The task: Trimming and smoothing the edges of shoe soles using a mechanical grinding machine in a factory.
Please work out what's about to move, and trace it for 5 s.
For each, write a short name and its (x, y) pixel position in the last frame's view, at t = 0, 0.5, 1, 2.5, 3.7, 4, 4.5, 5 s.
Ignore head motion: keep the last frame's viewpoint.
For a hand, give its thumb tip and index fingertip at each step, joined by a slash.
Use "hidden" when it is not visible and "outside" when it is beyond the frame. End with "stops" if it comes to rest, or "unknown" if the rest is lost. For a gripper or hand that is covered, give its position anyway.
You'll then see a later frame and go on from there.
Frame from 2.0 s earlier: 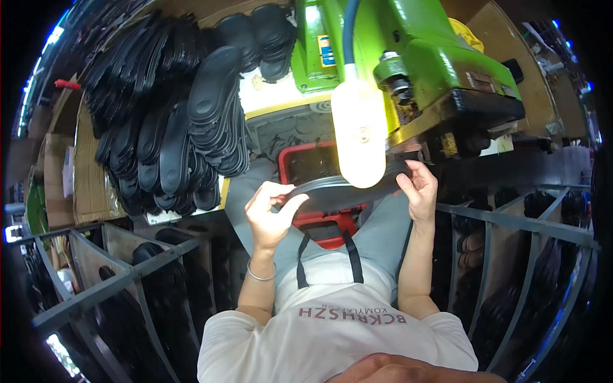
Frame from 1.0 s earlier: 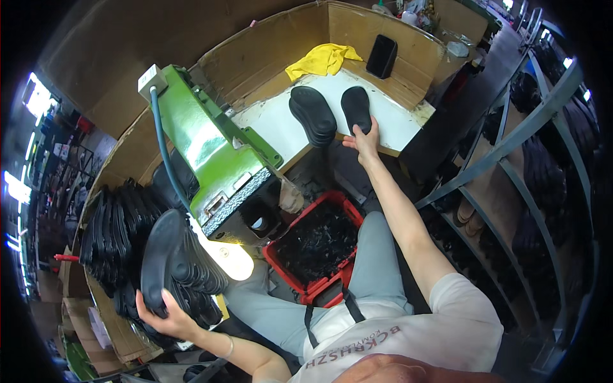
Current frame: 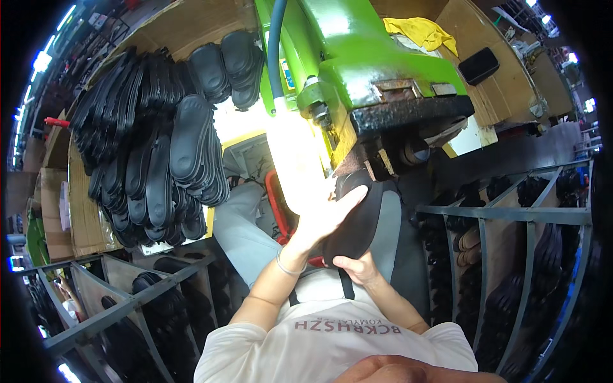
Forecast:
black rubber shoe sole: (352, 218) (377, 203) (324, 212) (349, 196) (328, 223) (384, 188) (429, 90) (430, 74)
left hand: (357, 197)/(351, 192) (341, 194)/(331, 188) (283, 226)/(280, 215) (308, 200)/(299, 189) (311, 250)/(301, 248) (325, 238)/(322, 225) (318, 229)/(317, 225) (189, 172)/(164, 165)
right hand: (337, 262)/(336, 238) (412, 204)/(419, 185) (366, 196)/(370, 167) (400, 174)/(402, 158) (334, 188)/(340, 165) (427, 155)/(433, 149) (428, 107)/(444, 105) (409, 85)/(433, 78)

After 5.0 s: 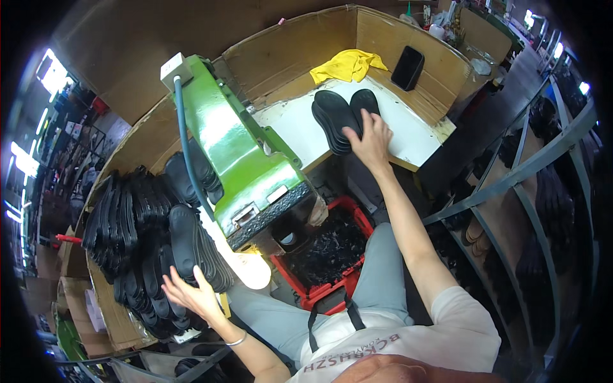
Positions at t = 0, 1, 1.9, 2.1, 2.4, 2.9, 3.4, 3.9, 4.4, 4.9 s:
black rubber shoe sole: (184, 241) (323, 283) (342, 244) (320, 253) (301, 267) (320, 251) (299, 288) (324, 247) (299, 279) (333, 266)
left hand: (197, 269)/(175, 267) (314, 278)/(310, 263) (319, 249)/(312, 243) (296, 263)/(290, 249) (282, 280)/(275, 270) (304, 260)/(297, 251) (286, 310)/(280, 303) (316, 258)/(299, 247) (278, 302)/(273, 294) (322, 248)/(319, 253)
right hand: (350, 130)/(369, 111) (347, 290)/(344, 273) (389, 207)/(388, 197) (363, 206)/(361, 197) (347, 225)/(345, 207) (367, 195)/(366, 176) (308, 248)/(306, 237) (370, 184)/(371, 180) (318, 240)/(319, 231) (335, 296)/(335, 284)

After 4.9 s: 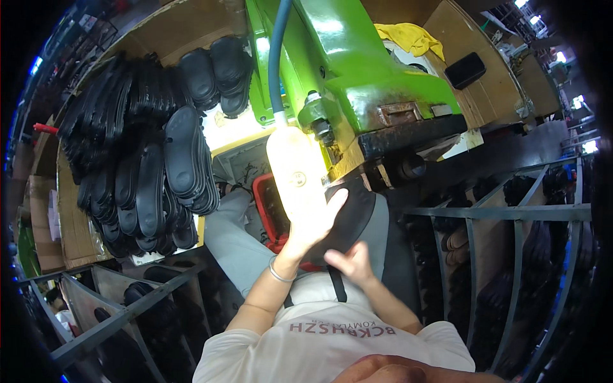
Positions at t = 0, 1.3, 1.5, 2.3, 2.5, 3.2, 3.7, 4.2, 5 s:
black rubber shoe sole: (343, 220) (361, 217) (363, 223) (337, 210) (309, 218) (416, 131) (414, 87) hidden hidden
black rubber shoe sole: (181, 150) (181, 150) (181, 150) (181, 150) (181, 150) (181, 150) (176, 154) (305, 242) (354, 227)
left hand: (336, 196)/(329, 201) (333, 198)/(329, 196) (340, 191)/(335, 194) (295, 216)/(285, 200) (269, 227)/(260, 219) (196, 187)/(177, 181) (187, 181)/(177, 175) (281, 270)/(276, 252) (345, 201)/(339, 211)
right hand: (330, 253)/(332, 239) (378, 246)/(379, 235) (366, 256)/(365, 240) (381, 181)/(380, 165) (348, 195)/(351, 169) (455, 139)/(455, 131) (377, 118)/(384, 111) (343, 213)/(323, 209) (361, 264)/(361, 241)

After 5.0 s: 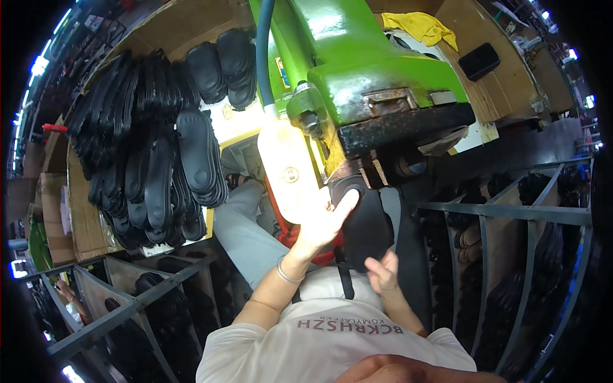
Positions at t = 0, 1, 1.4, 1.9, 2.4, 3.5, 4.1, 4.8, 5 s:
black rubber shoe sole: (362, 222) (319, 219) (338, 213) (347, 214) (380, 206) (331, 205) (303, 227) (334, 217) (333, 223)
left hand: (353, 196)/(346, 205) (287, 241)/(287, 228) (335, 201)/(331, 191) (342, 193)/(335, 184) (339, 205)/(334, 187) (303, 228)/(294, 220) (276, 239)/(267, 234) (332, 209)/(328, 196) (327, 213)/(320, 203)
right hand: (369, 260)/(370, 236) (357, 188)/(361, 171) (366, 186)/(374, 173) (340, 235)/(346, 214) (426, 222)/(428, 207) (365, 182)/(374, 169) (336, 182)/(343, 170) (354, 194)/(375, 189) (344, 202)/(363, 191)

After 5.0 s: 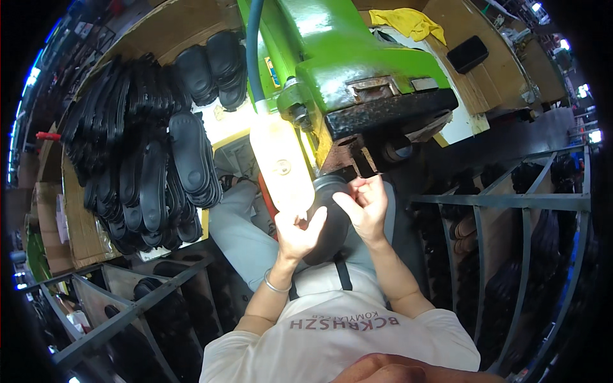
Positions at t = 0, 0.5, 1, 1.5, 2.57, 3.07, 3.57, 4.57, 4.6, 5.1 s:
black rubber shoe sole: (327, 218) (361, 203) (316, 200) (301, 210) (344, 233) (342, 198) (366, 180) (336, 188) (331, 190) (365, 184)
left hand: (320, 209)/(314, 199) (326, 196)/(318, 181) (275, 218)/(260, 202) (254, 226)/(251, 223) (328, 222)/(328, 188) (314, 208)/(307, 193) (340, 179)/(320, 162) (305, 187)/(296, 184) (298, 191)/(288, 191) (334, 182)/(324, 174)
right hand: (336, 197)/(355, 185) (386, 223)/(385, 214) (360, 178)/(362, 170) (344, 210)/(340, 171) (350, 189)/(341, 170) (413, 204)/(389, 168) (410, 146)/(411, 137) (390, 151)/(390, 134) (383, 157)/(384, 140) (423, 140)/(423, 125)

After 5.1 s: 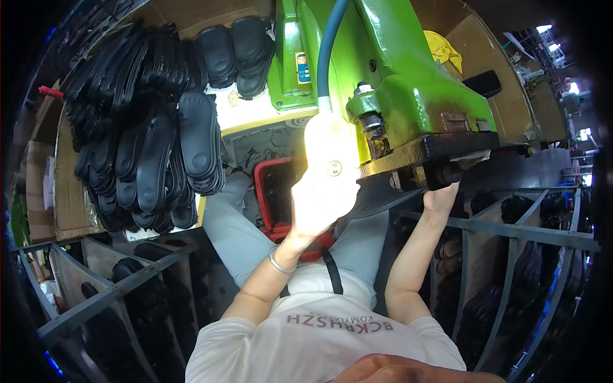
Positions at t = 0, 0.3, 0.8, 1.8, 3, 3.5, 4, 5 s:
black rubber shoe sole: (378, 193) (327, 203) (435, 195) hidden hidden hidden hidden hidden
black rubber shoe sole: (196, 133) (196, 133) (209, 125) (327, 232) (386, 237) (381, 224) (361, 222) (350, 216)
stack of black soles: (203, 149) (203, 149) (203, 149) hidden hidden hidden (244, 149) (217, 77)
left hand: (351, 187)/(343, 177) (292, 199)/(275, 194) (230, 155)/(208, 146) (303, 244)/(301, 227) (289, 210)/(287, 212) (296, 192)/(297, 194) (246, 194)/(237, 175) (356, 192)/(343, 199)
right hand: (438, 160)/(439, 147) (390, 175)/(392, 159) (459, 197)/(458, 188) (357, 226)/(345, 207) (397, 253)/(397, 252) (392, 238)/(392, 236) (375, 238)/(374, 226) (327, 259)/(330, 235)

